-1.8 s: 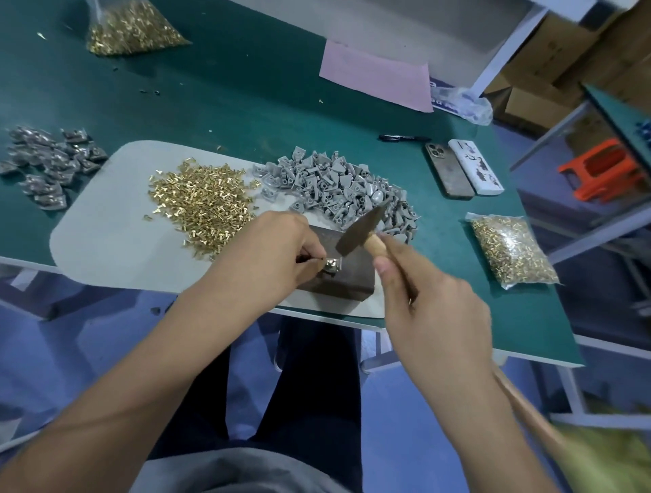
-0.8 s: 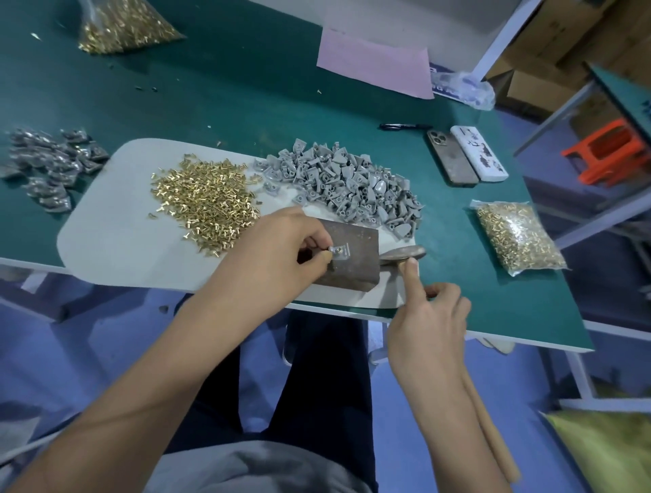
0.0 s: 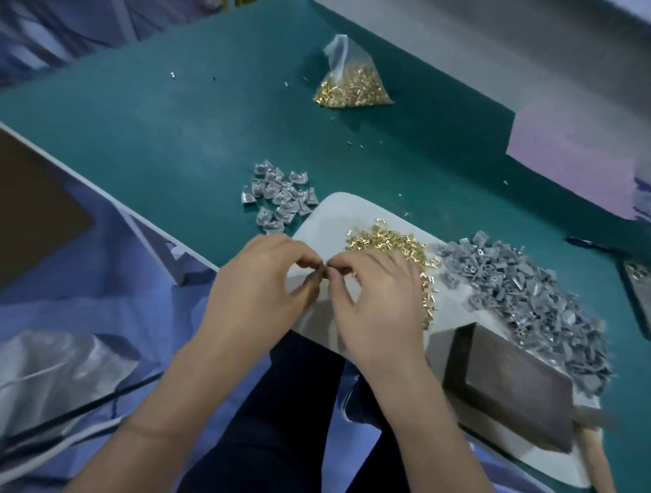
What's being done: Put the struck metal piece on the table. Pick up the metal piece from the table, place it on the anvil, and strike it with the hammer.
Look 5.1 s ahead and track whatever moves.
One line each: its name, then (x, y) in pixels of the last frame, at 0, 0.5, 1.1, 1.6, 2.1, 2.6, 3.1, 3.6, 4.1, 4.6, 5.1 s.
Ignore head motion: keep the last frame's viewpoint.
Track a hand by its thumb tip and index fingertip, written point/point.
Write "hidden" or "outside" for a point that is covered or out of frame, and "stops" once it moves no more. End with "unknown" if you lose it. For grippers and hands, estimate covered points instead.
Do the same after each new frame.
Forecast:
wooden-handled hammer: (590, 437) (590, 437) (590, 437) (590, 437) (590, 437) (590, 437) (590, 437) (590, 437) (590, 437) (608, 438) (627, 438)
small grey metal piece: (324, 268) (278, 237) (274, 243) stops
small grey metal piece: hidden hidden hidden hidden hidden (452, 277) (538, 396) (525, 401) (524, 401) (522, 398) (535, 406)
left hand: (319, 272)/(319, 265) (272, 252)/(269, 242) (382, 301)/(379, 304) (436, 298)/(439, 303) (526, 323)/(519, 329) (456, 275)/(459, 266) (537, 400)/(537, 386) (522, 397)/(533, 392) (525, 397)/(535, 389) (525, 398)/(532, 388) (531, 400)/(533, 393)
right hand: (334, 270)/(330, 270) (286, 235)/(282, 234) (445, 307)/(438, 308) (471, 331)/(474, 318) (537, 340)/(541, 334) (587, 345)/(559, 355) (579, 399)/(575, 401) (538, 394)/(531, 399) (537, 394)/(529, 396) (532, 390)/(527, 396) (568, 401)/(558, 392)

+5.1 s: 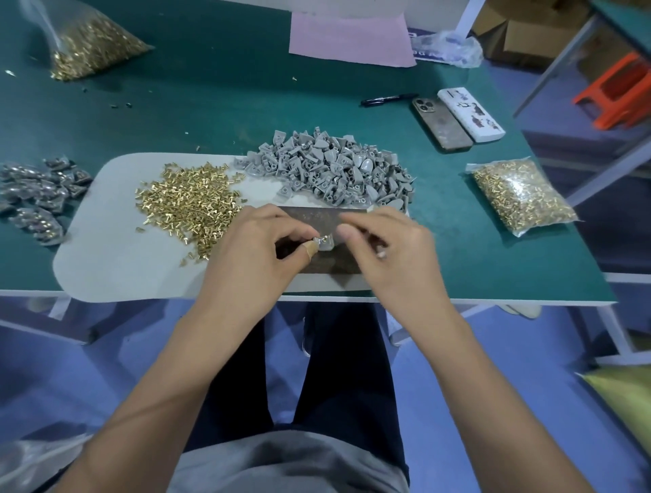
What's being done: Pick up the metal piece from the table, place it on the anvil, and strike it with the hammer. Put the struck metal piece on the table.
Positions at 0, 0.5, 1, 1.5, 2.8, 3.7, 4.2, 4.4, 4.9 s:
wooden-handled hammer: (417, 232) (425, 222) (403, 179) (369, 224) (405, 245) stops
small grey metal piece: (325, 243) (326, 242) (327, 242) (327, 242) (290, 226) (53, 245) (42, 219) stops
left hand: (320, 241)/(320, 234) (320, 239)/(319, 234) (319, 237)/(320, 231) (319, 237)/(318, 231) (276, 229)/(277, 226) (27, 261)/(13, 249) (47, 260)/(44, 247) (132, 261)/(126, 233) (176, 241)/(179, 239)
right hand: (347, 225)/(342, 223) (435, 239)/(429, 259) (409, 197)/(405, 217) (380, 238)/(380, 237) (298, 230)/(295, 208) (49, 235)/(46, 237) (48, 197)/(43, 195) (137, 195)/(130, 198) (222, 221)/(218, 225)

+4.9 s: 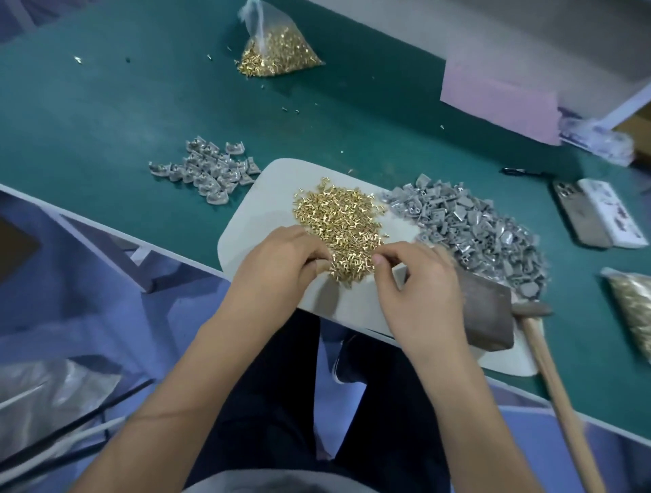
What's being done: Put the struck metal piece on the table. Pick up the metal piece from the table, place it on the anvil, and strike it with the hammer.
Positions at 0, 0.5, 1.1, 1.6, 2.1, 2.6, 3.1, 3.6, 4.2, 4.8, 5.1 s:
small grey metal piece: hidden hidden hidden hidden hidden (429, 235) (482, 266) (465, 310) (458, 306) stops
left hand: (326, 259)/(326, 257) (347, 268)/(353, 265) (354, 263)/(352, 258) (382, 254)/(373, 246) (461, 239)/(462, 254) (440, 241)/(422, 230) (497, 277)/(493, 272) (464, 304)/(463, 296) (461, 304)/(460, 295) stops
right hand: (379, 257)/(373, 259) (380, 263)/(373, 263) (398, 260)/(390, 262) (400, 265)/(396, 254) (473, 262)/(474, 261) (484, 281)/(488, 284) (505, 283)/(511, 288) (478, 311)/(477, 317) (466, 302)/(464, 319) (467, 306)/(463, 316) (465, 305)/(461, 313)

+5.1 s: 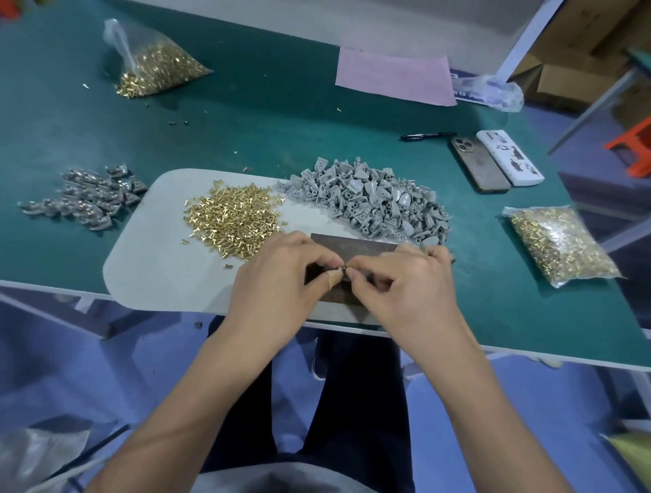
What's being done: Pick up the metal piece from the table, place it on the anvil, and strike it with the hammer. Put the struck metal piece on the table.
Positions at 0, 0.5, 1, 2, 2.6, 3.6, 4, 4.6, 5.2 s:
wooden-handled hammer: (468, 330) (448, 277) (419, 253) (422, 245) (403, 260) (441, 282) (439, 286) (437, 293) (437, 293)
small grey metal piece: (344, 271) (358, 274) (360, 274) (360, 274) (360, 274) (359, 273) (354, 270) (149, 261) (101, 235)
left hand: (343, 270)/(343, 263) (355, 270)/(353, 266) (354, 270)/(352, 264) (354, 267)/(353, 257) (353, 266)/(352, 257) (352, 268)/(350, 267) (342, 270)/(342, 270) (131, 263)/(135, 257) (82, 255)/(85, 241)
right hand: (349, 270)/(349, 279) (457, 290)/(462, 292) (433, 259)/(425, 240) (429, 261)/(423, 241) (418, 269)/(410, 245) (455, 318)/(446, 279) (405, 284)/(404, 260) (151, 257)/(146, 261) (100, 224)/(101, 226)

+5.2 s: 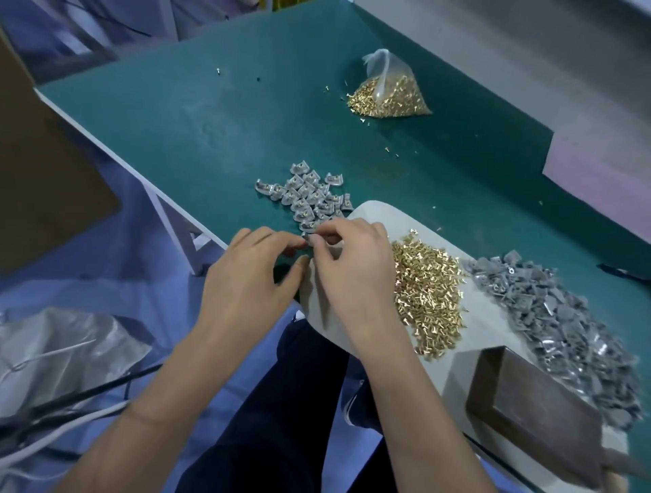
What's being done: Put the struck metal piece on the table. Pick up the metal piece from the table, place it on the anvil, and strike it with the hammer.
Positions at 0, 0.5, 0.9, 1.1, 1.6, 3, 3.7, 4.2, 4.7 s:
left hand: (300, 258)/(304, 245) (415, 339)/(435, 320) (436, 333)/(436, 327) (417, 331)/(417, 312) (425, 335)/(426, 332) (417, 339)/(430, 337) (502, 409)/(507, 405) (454, 366)/(466, 348) (503, 348)/(504, 344)
right hand: (318, 233)/(315, 234) (495, 316)/(484, 317) (503, 342)/(494, 339) (496, 338)/(482, 334) (476, 345)/(468, 348) (453, 330)/(444, 331) (507, 342)/(501, 343) (509, 328)/(510, 334) (602, 398)/(600, 395)

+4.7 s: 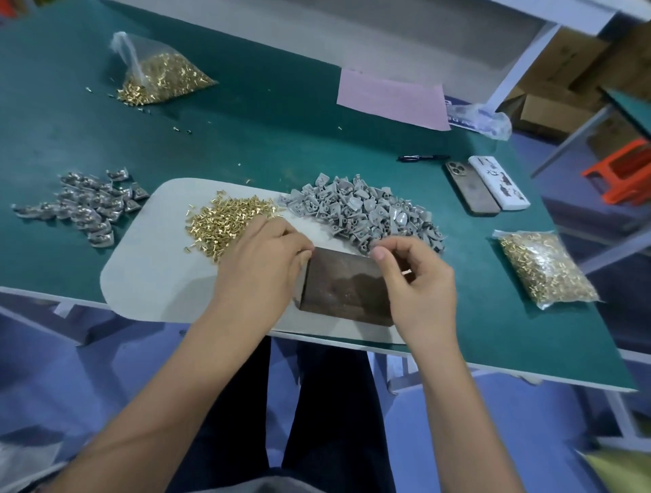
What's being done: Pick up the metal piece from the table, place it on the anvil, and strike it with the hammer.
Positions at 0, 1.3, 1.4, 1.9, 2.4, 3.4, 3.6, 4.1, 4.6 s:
wooden-handled hammer: (430, 311) (430, 311) (430, 311) (430, 311) (430, 311) (430, 311) (430, 311) (431, 312) (418, 274)
small grey metal piece: hidden (412, 238) (386, 243) (368, 277) (352, 286) (349, 284) (350, 284) (362, 284) (363, 283)
left hand: (306, 251)/(309, 248) (413, 244)/(416, 240) (388, 250)/(397, 236) (362, 276)/(370, 266) (346, 283)/(347, 276) (342, 283)/(347, 275) (348, 282)/(348, 277) (353, 280)/(353, 275) (356, 279)/(356, 276)
right hand: (380, 251)/(376, 249) (447, 282)/(446, 281) (430, 280)/(432, 281) (393, 282)/(391, 276) (359, 283)/(355, 286) (361, 283)/(357, 293) (357, 280)/(350, 283) (427, 324)/(451, 323) (437, 289)/(423, 286)

